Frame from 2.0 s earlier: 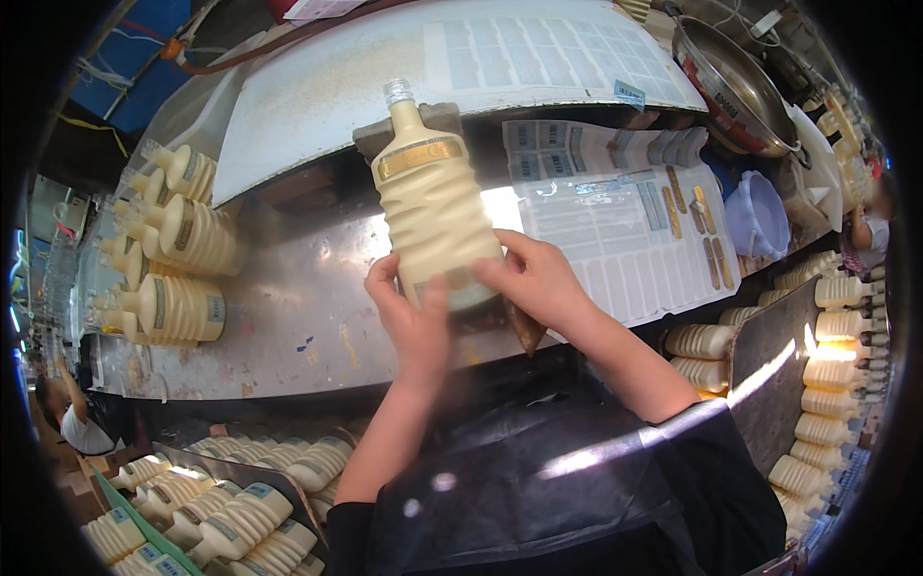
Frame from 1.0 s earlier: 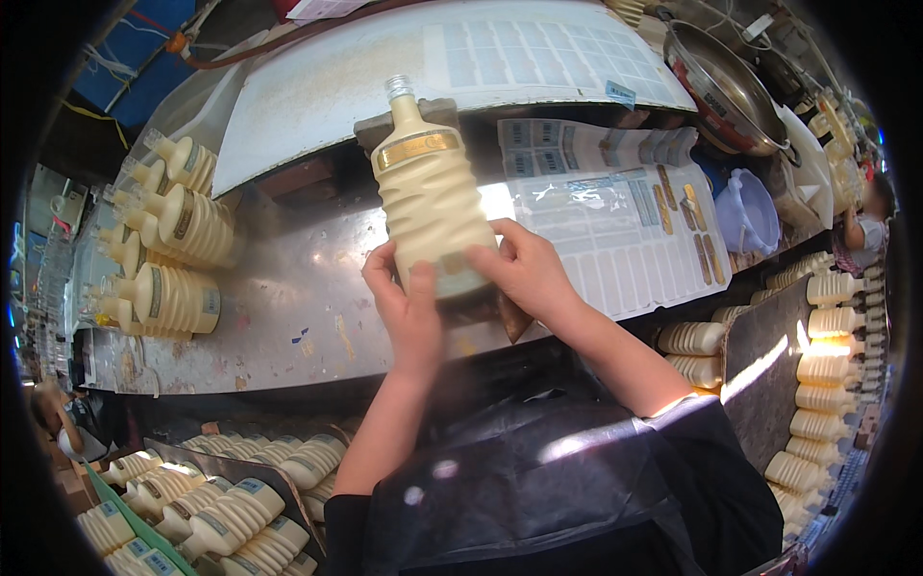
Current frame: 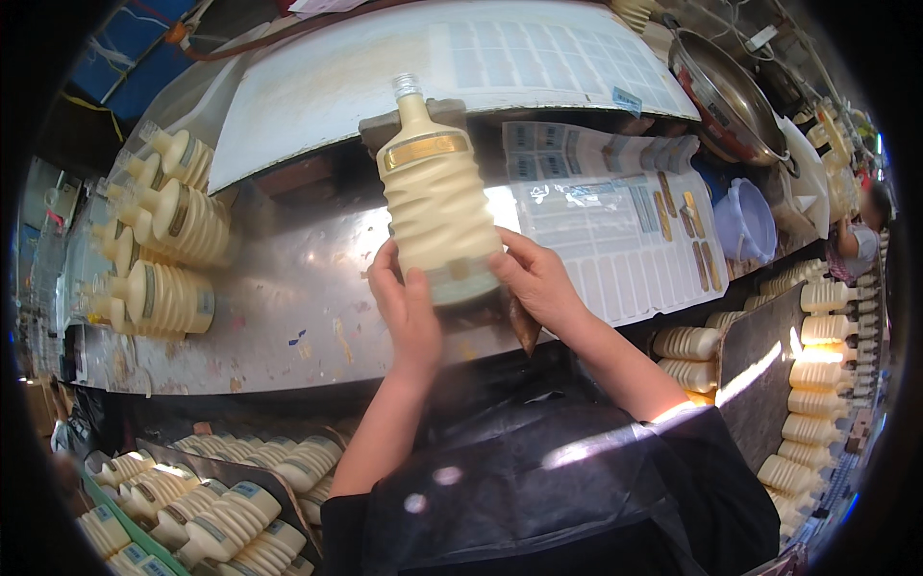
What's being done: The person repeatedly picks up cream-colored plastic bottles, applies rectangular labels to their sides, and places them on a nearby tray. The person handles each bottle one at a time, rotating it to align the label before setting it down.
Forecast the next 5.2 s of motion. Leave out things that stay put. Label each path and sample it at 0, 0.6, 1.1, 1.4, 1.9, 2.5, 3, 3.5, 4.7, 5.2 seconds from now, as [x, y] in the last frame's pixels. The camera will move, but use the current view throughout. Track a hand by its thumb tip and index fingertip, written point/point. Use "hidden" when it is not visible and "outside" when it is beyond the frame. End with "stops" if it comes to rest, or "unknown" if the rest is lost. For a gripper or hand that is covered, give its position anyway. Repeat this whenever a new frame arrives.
cream ribbed bottle with gold and green labels: [440, 210] [444, 206] [447, 204] [448, 205] [450, 203] [456, 201] [450, 207] [437, 213] stops
brown flat scraper: [524, 325] [538, 318] [534, 321] [533, 322] [530, 321] [554, 294] [562, 302] [544, 318] [528, 326] [528, 327]
left hand: [411, 270]/[396, 241] [404, 271]/[404, 235] [437, 269]/[405, 234] [449, 273]/[406, 237] [442, 272]/[409, 236] [471, 292]/[414, 244] [464, 302]/[413, 250] [447, 306]/[395, 252] [456, 267]/[390, 231] [432, 265]/[392, 234]
right hand: [488, 256]/[480, 230] [492, 257]/[494, 227] [478, 268]/[497, 231] [476, 271]/[494, 233] [474, 272]/[499, 231] [527, 218]/[509, 246] [533, 222]/[505, 234] [512, 259]/[485, 236] [487, 262]/[483, 234] [485, 257]/[479, 238]

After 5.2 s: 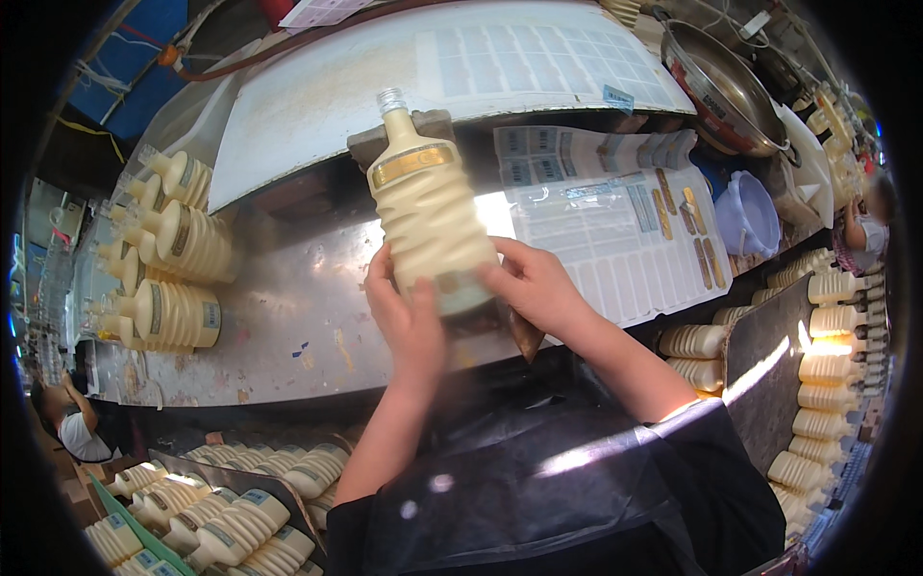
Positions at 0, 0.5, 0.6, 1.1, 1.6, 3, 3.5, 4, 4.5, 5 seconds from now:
brown flat scraper: [525, 334] [508, 335] [511, 331] [513, 236] [478, 302] hidden hidden [492, 299] [503, 299] [477, 304]
left hand: [425, 276]/[387, 246] [423, 276]/[389, 248] [429, 278]/[392, 247] [421, 276]/[392, 246] [421, 281]/[391, 252] [452, 302]/[411, 259] [450, 304]/[406, 260] [420, 280]/[385, 247] [423, 279]/[385, 252] [412, 297]/[380, 262]
right hand: [479, 267]/[474, 246] [455, 281]/[490, 202] [459, 268]/[491, 201] [514, 223]/[508, 209] [487, 290]/[498, 265] [469, 357]/[460, 348] [468, 338]/[453, 318] [499, 276]/[507, 257] [506, 276]/[508, 261] [487, 284]/[490, 266]

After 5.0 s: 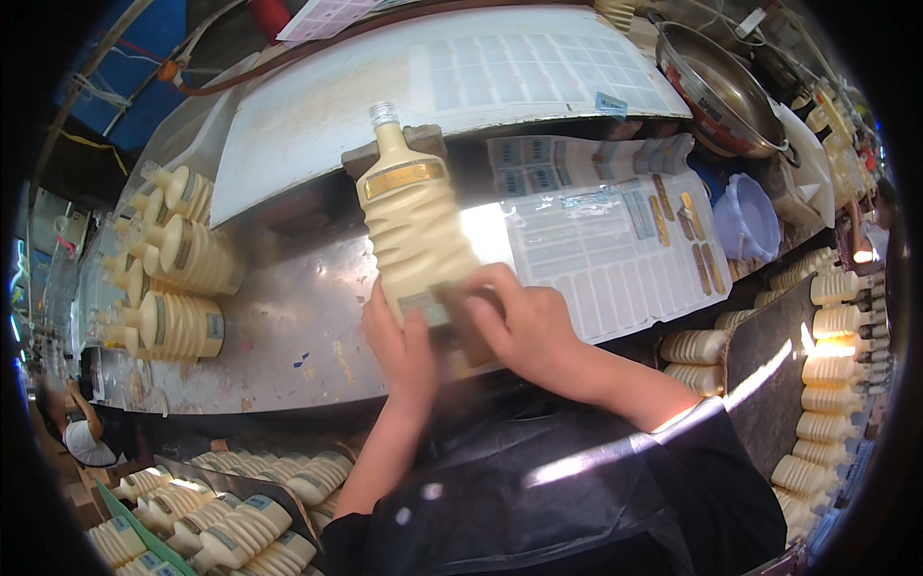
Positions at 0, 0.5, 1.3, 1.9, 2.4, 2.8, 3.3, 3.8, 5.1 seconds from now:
cream ribbed bottle with gold and green labels: [415, 235] [419, 235] [436, 234] [429, 232] [426, 237] [422, 236] [434, 246] [429, 247] [155, 389]
brown flat scraper: [469, 317] [489, 293] [475, 306] [465, 317] [504, 287] [500, 228] [470, 204] [418, 210] [590, 181]
left hand: [406, 311]/[375, 276] [397, 310]/[386, 274] [430, 316]/[397, 277] [431, 301]/[383, 265] [396, 301]/[383, 266] [390, 291]/[366, 257] [376, 195]/[383, 185] [376, 160]/[383, 156] [124, 376]/[130, 396]
right hand: [479, 297]/[481, 279] [497, 272]/[498, 253] [448, 367]/[422, 350] [476, 302]/[483, 274] [508, 278]/[516, 254] [508, 214]/[513, 191] [473, 178]/[475, 168] [455, 234]/[427, 218] [594, 157]/[587, 143]

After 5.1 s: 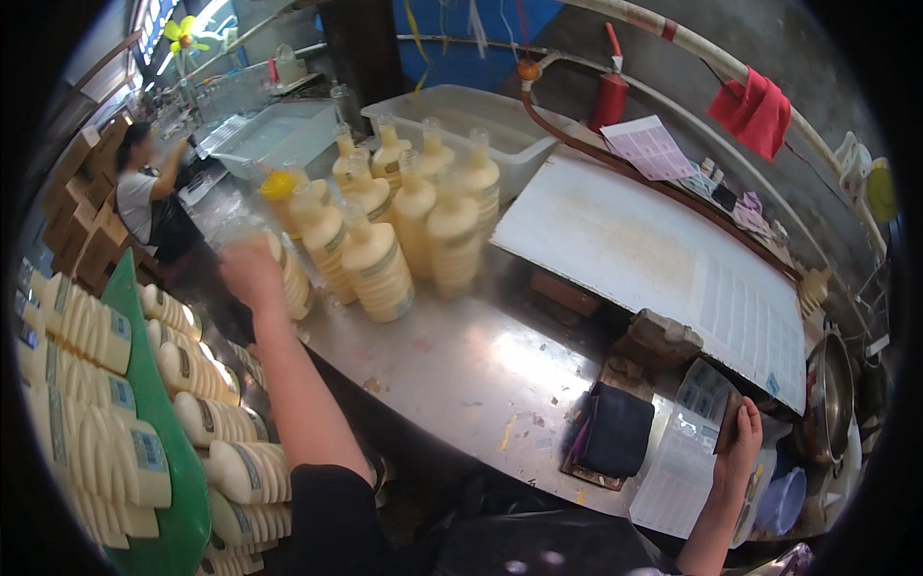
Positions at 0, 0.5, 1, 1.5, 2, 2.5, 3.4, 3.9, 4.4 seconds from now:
brown flat scraper: [728, 423] [708, 445] outside hidden hidden hidden [673, 461] [661, 476] [670, 479]
right hand: [742, 411]/[744, 398] [726, 432]/[722, 420] unknown

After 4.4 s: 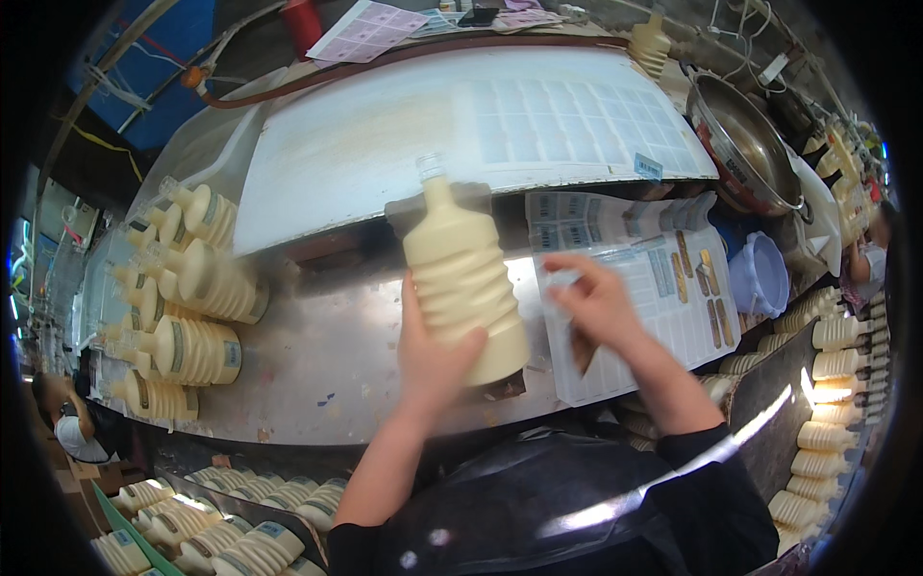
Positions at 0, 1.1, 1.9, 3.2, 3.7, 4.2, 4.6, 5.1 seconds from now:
brown flat scraper: [581, 347] hidden [672, 344] hidden [661, 423] [607, 390] [545, 317] [526, 312]
gold strip label: [679, 276] [679, 276] [679, 276] [666, 335] [659, 360] [541, 313] [453, 249] [449, 247]
left hand: [477, 330]/[410, 269] [461, 343]/[402, 278] [456, 327]/[398, 273] [457, 328]/[398, 273] [547, 365]/[551, 333] [525, 317]/[519, 308] [427, 263]/[424, 258] [421, 263]/[412, 262]
right hand: [558, 284]/[551, 256] [765, 130]/[765, 147] [650, 298]/[649, 295] [649, 381]/[660, 354] [652, 373]/[648, 358] [564, 327]/[544, 280] [497, 250]/[496, 257] [485, 242]/[498, 247]

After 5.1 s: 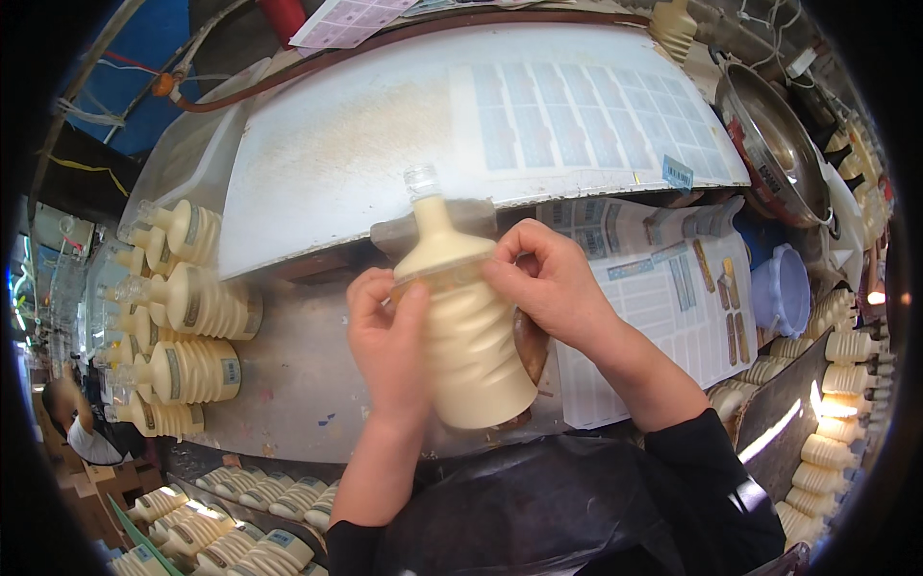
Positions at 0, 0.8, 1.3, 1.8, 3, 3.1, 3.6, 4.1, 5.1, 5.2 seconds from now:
brown flat scraper: [531, 346] [543, 324] [531, 338] [531, 337] [521, 341] [521, 341] [526, 341] [539, 336] [530, 338] [530, 338]
left hand: [414, 291]/[404, 289] [411, 290]/[399, 274] [433, 272]/[402, 251] stops
right hand: [485, 266]/[500, 270] [491, 253]/[493, 239] [473, 262]/[473, 244] [474, 263]/[474, 244] [472, 258]/[473, 242] [472, 259]/[474, 241] [473, 261]/[478, 241] [485, 244]/[472, 236] [477, 256]/[470, 240] [477, 256]/[470, 239]

